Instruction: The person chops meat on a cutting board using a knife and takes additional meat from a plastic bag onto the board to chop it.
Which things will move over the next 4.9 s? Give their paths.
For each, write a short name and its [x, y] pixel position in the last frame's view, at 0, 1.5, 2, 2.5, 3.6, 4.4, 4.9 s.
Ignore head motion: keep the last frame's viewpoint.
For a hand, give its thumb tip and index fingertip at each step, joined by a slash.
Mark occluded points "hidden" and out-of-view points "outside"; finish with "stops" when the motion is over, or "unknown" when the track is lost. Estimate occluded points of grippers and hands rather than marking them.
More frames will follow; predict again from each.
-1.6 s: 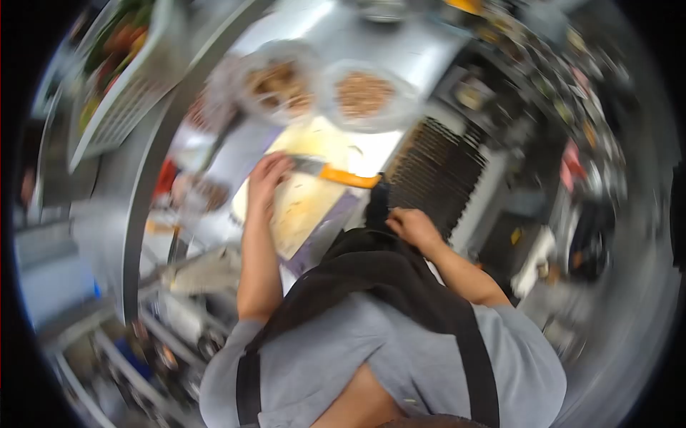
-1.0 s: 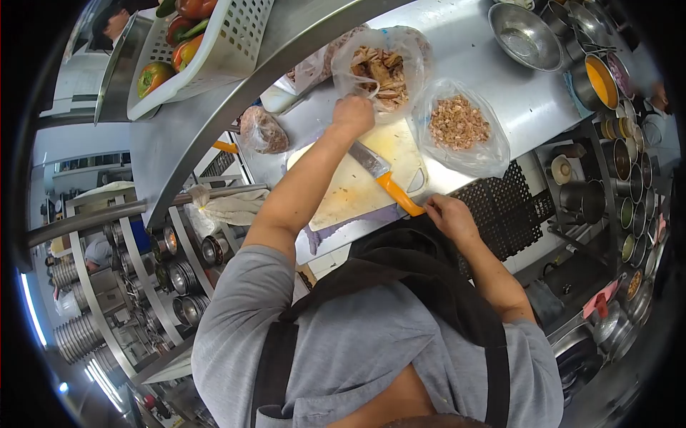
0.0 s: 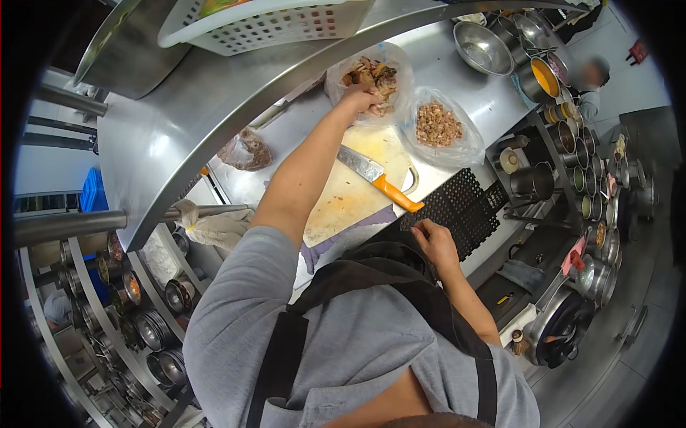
large knife with orange handle: [376, 177] [366, 170] [370, 182] [370, 181] [344, 170] [349, 168] [343, 169]
handful of cooked meat: [376, 107] [343, 183] [353, 185] [356, 183] [344, 176] stops
left hand: [383, 98]/[382, 94] [345, 188]/[341, 178] [348, 187]/[351, 175] [346, 181]/[344, 176] [339, 173]/[338, 173] [342, 181]/[338, 176] [346, 178]/[345, 175]
right hand: [415, 227]/[420, 226] [398, 202]/[391, 185] [390, 217]/[394, 197] [385, 211]/[385, 190] [360, 187]/[366, 184] [367, 186]/[371, 182] [360, 187]/[363, 180]

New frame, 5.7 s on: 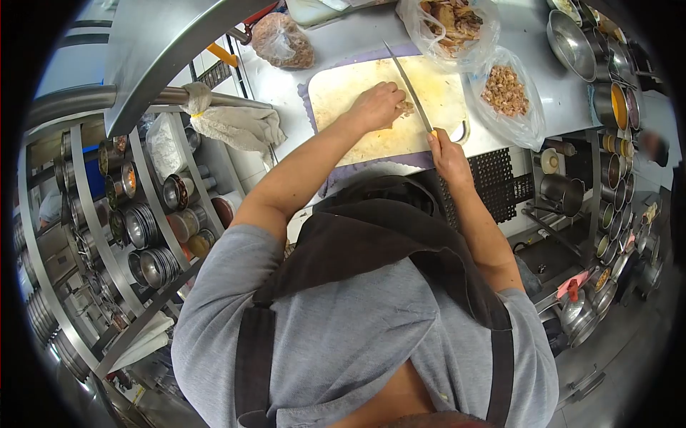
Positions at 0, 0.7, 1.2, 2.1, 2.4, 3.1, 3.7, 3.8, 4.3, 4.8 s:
large knife with orange handle: [417, 104] [410, 103] [413, 99] [402, 101] [408, 99] [397, 100] [395, 111] [398, 110] [391, 118] [388, 115]
handful of cooked meat: [405, 108] [409, 108] [406, 109] [410, 109] [407, 109] [404, 111] [390, 122] stops
left hand: [400, 110]/[403, 99] [406, 108]/[403, 103] [404, 114]/[402, 106] [399, 114]/[398, 109] [397, 115]/[397, 109] [393, 118]/[389, 108] [371, 126]/[375, 117] [374, 119]/[379, 113] [376, 114]/[377, 109] [376, 113]/[377, 110]
right hand: [430, 133]/[435, 130] [427, 128]/[430, 128] [429, 126]/[431, 124] [416, 123]/[419, 124] [422, 124]/[424, 123] [413, 125]/[417, 123] [412, 137]/[415, 135] [416, 137]/[419, 135] [416, 144]/[420, 142] [412, 140]/[417, 142]

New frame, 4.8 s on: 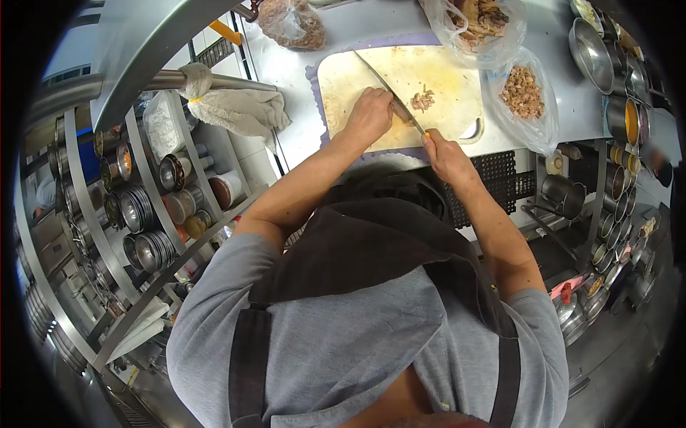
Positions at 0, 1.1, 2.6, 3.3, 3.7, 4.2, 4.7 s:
large knife with orange handle: [402, 106] [400, 104] [421, 101] [407, 103] [407, 97] [403, 94] [397, 93]
left hand: [389, 102]/[390, 100] [413, 62]/[404, 60] [403, 53]/[400, 46] [400, 111]/[403, 107] [401, 117]/[405, 111] [394, 115]/[399, 106] [390, 117]/[392, 108]
right hand: [425, 135]/[430, 136] [423, 137]/[426, 127] [432, 142]/[438, 130] [423, 131]/[426, 132] [425, 124]/[427, 125] [419, 121]/[422, 120] [414, 122]/[417, 120]

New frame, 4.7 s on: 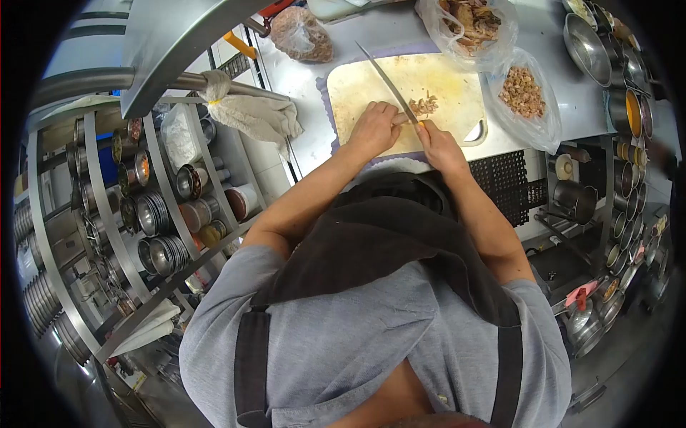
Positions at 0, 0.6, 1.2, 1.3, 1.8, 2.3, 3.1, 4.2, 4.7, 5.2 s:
large knife with orange handle: [401, 100] [398, 106] [389, 106] [386, 104] [384, 101] [448, 114] [454, 147] [534, 155] [536, 154] [467, 147]
handful of cooked meat: [412, 112] [410, 113] [413, 112] [413, 110] [413, 110] [420, 109] [421, 113] [527, 96] hidden hidden
left hand: [396, 123]/[397, 113] [393, 122]/[390, 113] [391, 121]/[389, 113] [390, 123]/[389, 114] [389, 122]/[387, 116] [405, 105]/[409, 99] [423, 106]/[421, 88] [539, 76]/[543, 70] [517, 65]/[527, 58] [450, 36]/[455, 36]
right hand: [418, 125]/[422, 124] [416, 130]/[420, 129] [407, 129]/[413, 126] [405, 127]/[410, 123] [401, 125]/[406, 121] [459, 146]/[462, 144] [452, 178]/[460, 165] [524, 179]/[528, 167] [526, 182]/[531, 172] [479, 189]/[485, 171]

